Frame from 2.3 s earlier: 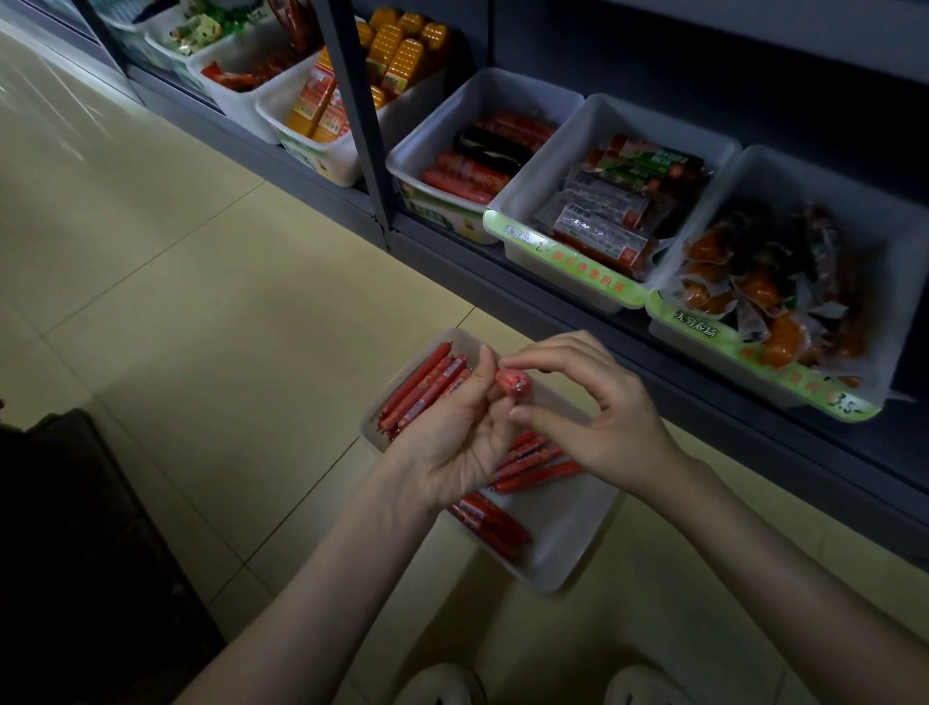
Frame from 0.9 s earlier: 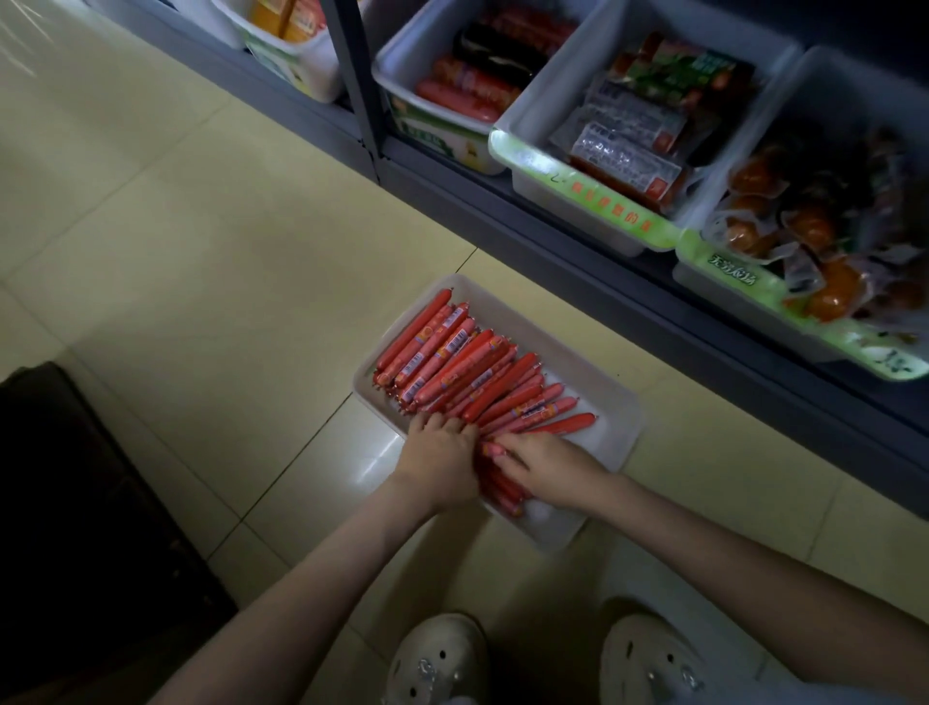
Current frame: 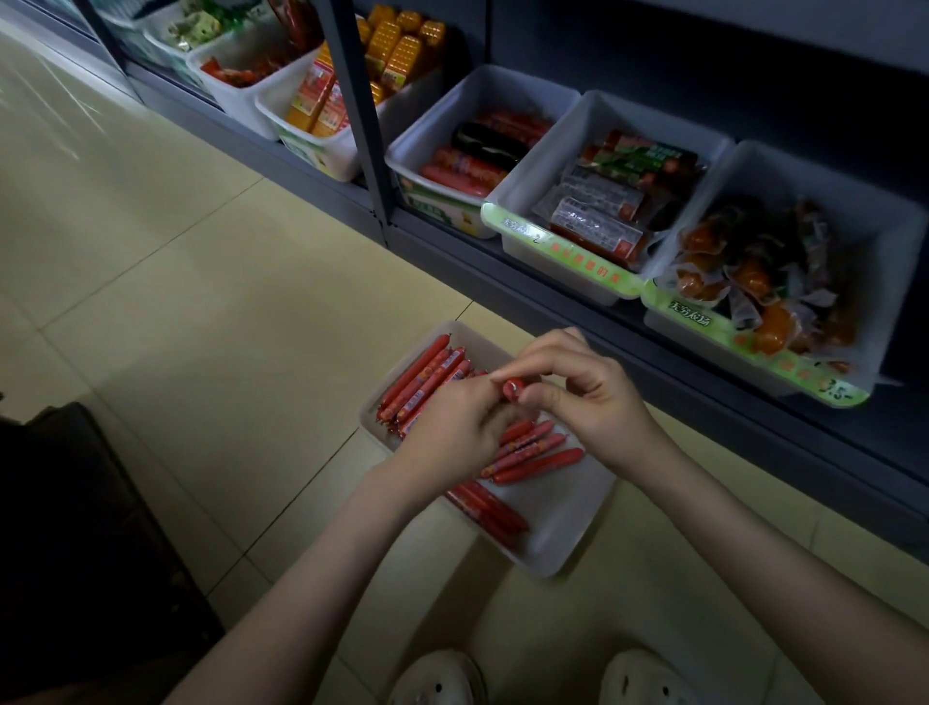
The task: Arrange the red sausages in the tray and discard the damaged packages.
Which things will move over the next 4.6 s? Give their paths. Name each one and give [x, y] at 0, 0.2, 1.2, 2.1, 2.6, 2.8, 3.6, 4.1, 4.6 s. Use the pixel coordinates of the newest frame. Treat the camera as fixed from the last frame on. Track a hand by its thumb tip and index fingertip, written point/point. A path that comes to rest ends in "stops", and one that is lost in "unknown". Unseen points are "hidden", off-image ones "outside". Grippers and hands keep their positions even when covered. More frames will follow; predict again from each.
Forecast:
red sausage: [512, 390] [515, 379] [518, 355] hidden hidden hidden hidden hidden hidden
red sausage: hidden hidden hidden [489, 509] [502, 465] [515, 412] [524, 375] [475, 341] [523, 365]
left hand: [522, 394]/[520, 404] [536, 402]/[543, 403] [512, 343]/[538, 361] [477, 428]/[458, 399] [488, 478]/[493, 452] [508, 433]/[506, 413] [527, 398]/[538, 386] [477, 331]/[500, 335] [519, 349]/[550, 364]
right hand: [512, 387]/[487, 371] [511, 374]/[493, 358] [513, 364]/[506, 339] [496, 529]/[504, 502] [505, 464]/[494, 457] [513, 414]/[506, 402] [523, 389]/[515, 350] [512, 394]/[500, 346] [520, 368]/[510, 341]

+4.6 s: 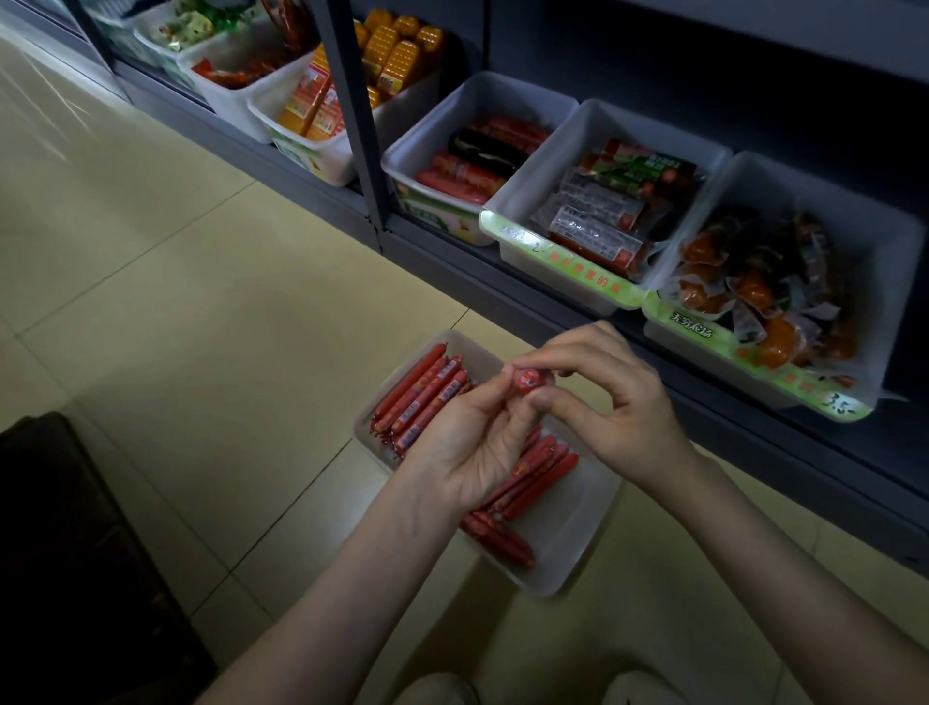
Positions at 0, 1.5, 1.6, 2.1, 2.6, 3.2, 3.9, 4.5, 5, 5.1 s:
red sausage: hidden [490, 528] [489, 524] [511, 434] [524, 397] [546, 373] [516, 392] [485, 359] [465, 417] [467, 423]
left hand: [522, 364]/[554, 380] [466, 479]/[484, 442] [466, 486]/[491, 451] [513, 465]/[500, 461] [516, 405]/[524, 401] [552, 387]/[568, 381] [517, 390]/[551, 396] [496, 346]/[499, 361] [478, 430]/[453, 424] [476, 433]/[449, 428]
right hand: [525, 385]/[514, 356] [485, 544]/[489, 548] [495, 546]/[508, 548] [515, 424]/[512, 413] [520, 410]/[536, 380] [541, 368]/[546, 306] [508, 419]/[489, 383] [504, 405]/[496, 382] [504, 504]/[509, 493] [486, 533]/[494, 506]

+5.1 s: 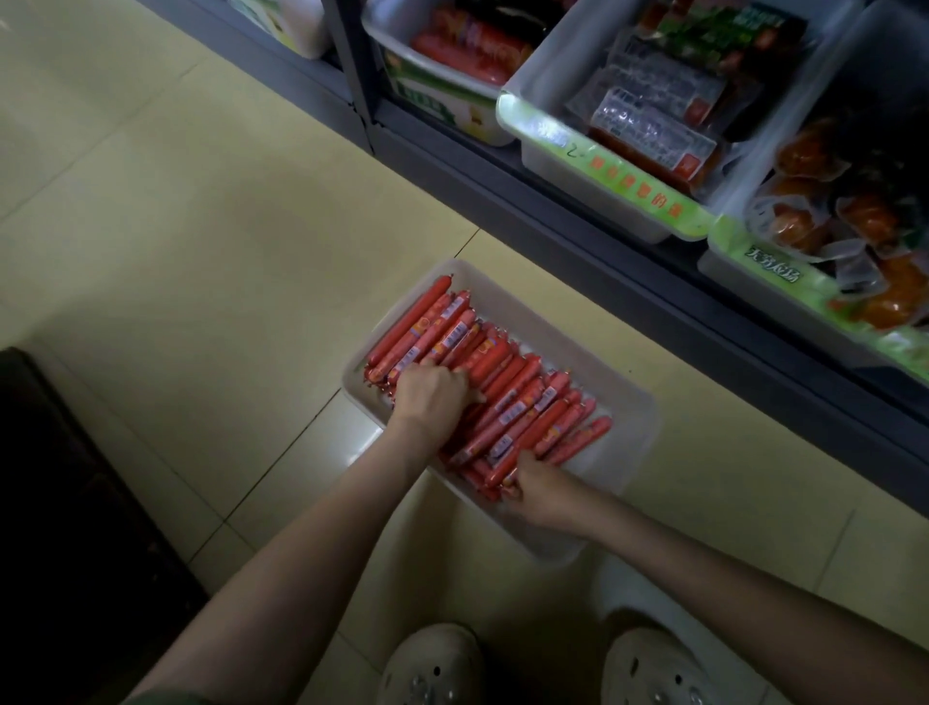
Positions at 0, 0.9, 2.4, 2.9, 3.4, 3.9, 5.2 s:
red sausage: [505, 488] [581, 386] [521, 358] [542, 376] [470, 374] hidden hidden
red sausage: hidden hidden hidden hidden hidden [474, 486] [549, 360]
left hand: [486, 385]/[454, 376] [574, 395]/[577, 371] [522, 346]/[559, 348] [561, 376]/[598, 356] [458, 399]/[436, 393] [465, 456]/[476, 434] [560, 373]/[573, 341]
right hand: [495, 494]/[504, 463] [587, 345]/[581, 331] [548, 413]/[515, 326] [563, 378]/[531, 351] [548, 435]/[528, 426] [466, 498]/[455, 498] [544, 375]/[534, 302]

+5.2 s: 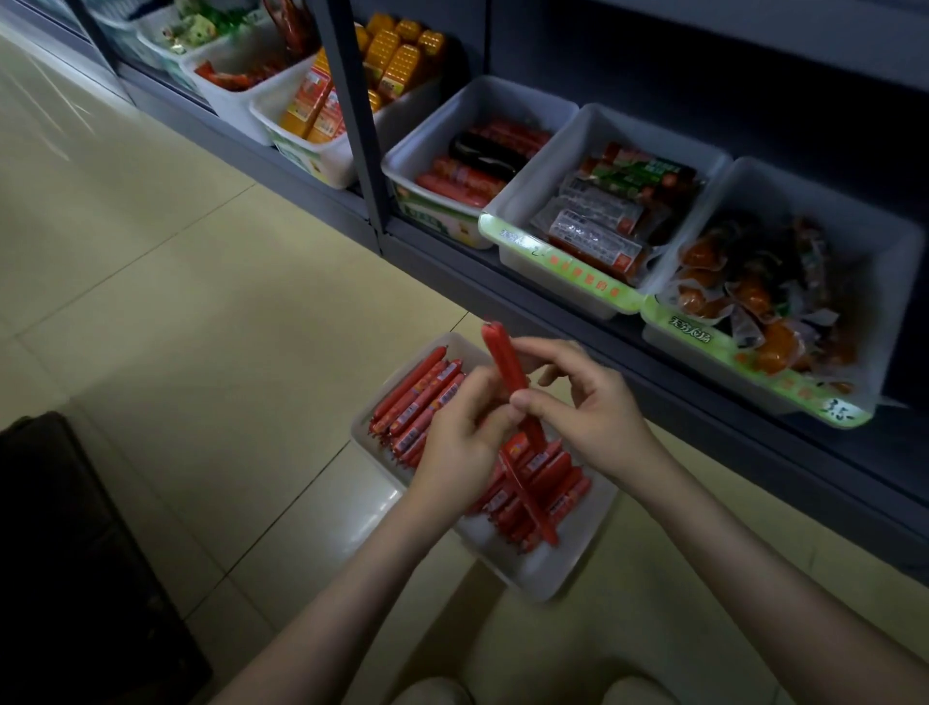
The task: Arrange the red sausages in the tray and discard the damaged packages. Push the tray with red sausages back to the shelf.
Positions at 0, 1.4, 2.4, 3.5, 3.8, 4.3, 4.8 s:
white tray of red sausages: [486, 465] [486, 458] [473, 444] outside outside outside outside
left hand: [524, 396]/[532, 372] [470, 459]/[430, 414] [455, 467]/[421, 433] unknown
right hand: [511, 394]/[499, 339] [554, 433]/[550, 371] [522, 459]/[506, 405] unknown

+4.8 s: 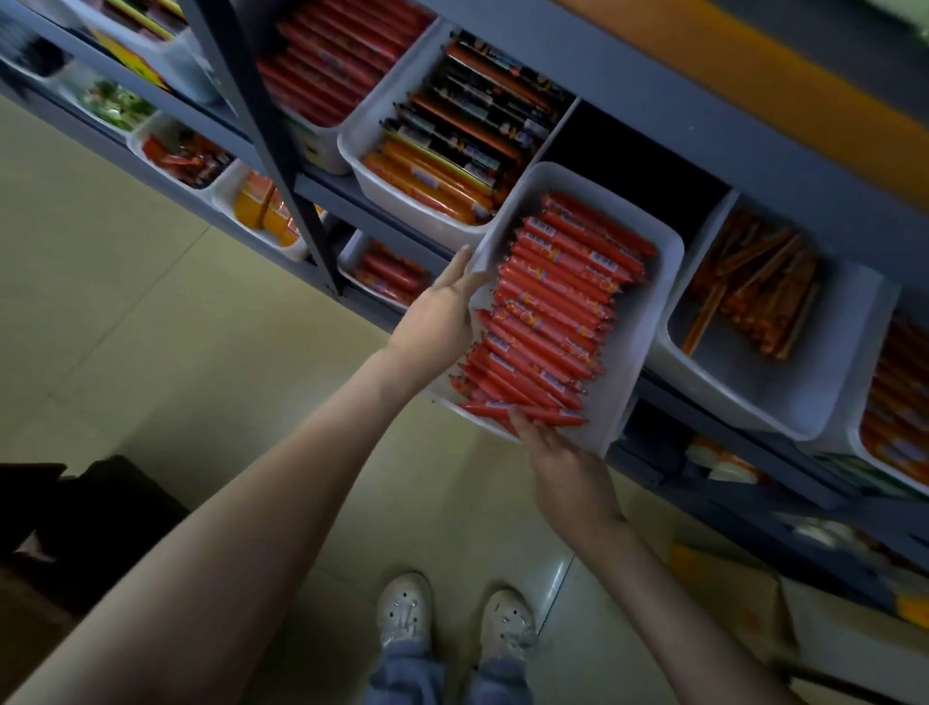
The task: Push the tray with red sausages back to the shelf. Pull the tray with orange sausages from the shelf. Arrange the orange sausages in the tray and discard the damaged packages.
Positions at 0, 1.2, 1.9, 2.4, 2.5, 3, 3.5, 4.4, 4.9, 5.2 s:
white tray of red sausages: [556, 310] [583, 240] [583, 240] [583, 240] [583, 240] [583, 240] [583, 240] hidden hidden hidden
white tray of orange sausages: [766, 313] [772, 328] [808, 384] [780, 430] [779, 443] [787, 564] [615, 574] [482, 511] [484, 533] [484, 533]
orange sausage: [704, 318] [704, 318] [704, 318] [704, 318] [704, 318] [704, 318] [704, 318] [704, 318] [704, 318] [469, 556]
left hand: [460, 308]/[498, 275] [642, 411]/[680, 347] [651, 377]/[641, 343] [611, 454]/[620, 405] [613, 470]/[628, 394] [593, 551]/[650, 481] [500, 583]/[523, 537] [447, 536]/[441, 493] [451, 524]/[453, 492] [445, 529]/[444, 503]
right hand: [538, 484]/[518, 421] [757, 422]/[740, 406] [766, 451]/[803, 408] [766, 506]/[792, 468] [767, 520]/[781, 484] [767, 626]/[835, 572] [633, 620]/[637, 554] [516, 533]/[515, 500] [521, 530]/[526, 497] [459, 549]/[465, 532]

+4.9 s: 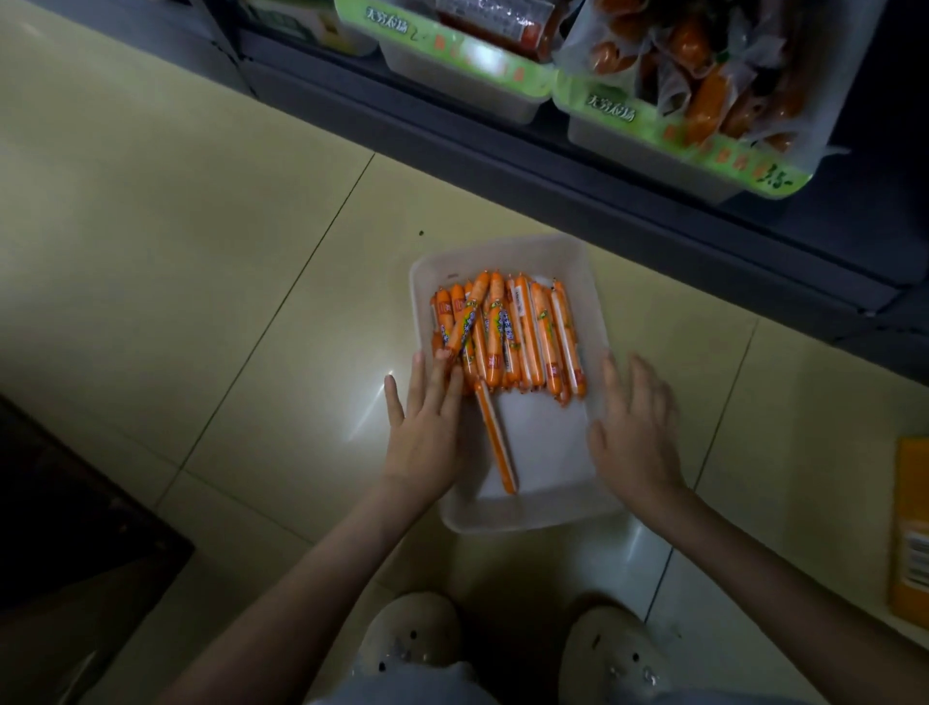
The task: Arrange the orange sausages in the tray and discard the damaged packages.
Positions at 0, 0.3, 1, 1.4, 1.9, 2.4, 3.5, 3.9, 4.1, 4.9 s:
orange sausage: [496, 436] [491, 422] [560, 312] [552, 331] [534, 338] [526, 350] [520, 485] stops
orange sausage: hidden hidden hidden hidden hidden hidden [566, 343] [562, 327] [564, 331] [548, 338]
left hand: [462, 416]/[459, 353] [446, 415]/[444, 374] [525, 316]/[533, 290] [545, 339]/[556, 303] [544, 316]/[553, 307] [526, 338]/[550, 341] [462, 424]/[480, 363] [463, 405]/[478, 350] [482, 401]/[488, 350] [540, 351]/[540, 326]
right hand: [599, 418]/[605, 354] [486, 464]/[497, 438] [546, 320]/[552, 304] [568, 327]/[549, 300] [535, 345]/[522, 268] [515, 360]/[497, 319] [527, 448]/[515, 430] [551, 368]/[560, 346] [554, 379]/[560, 356] [545, 332]/[538, 301]

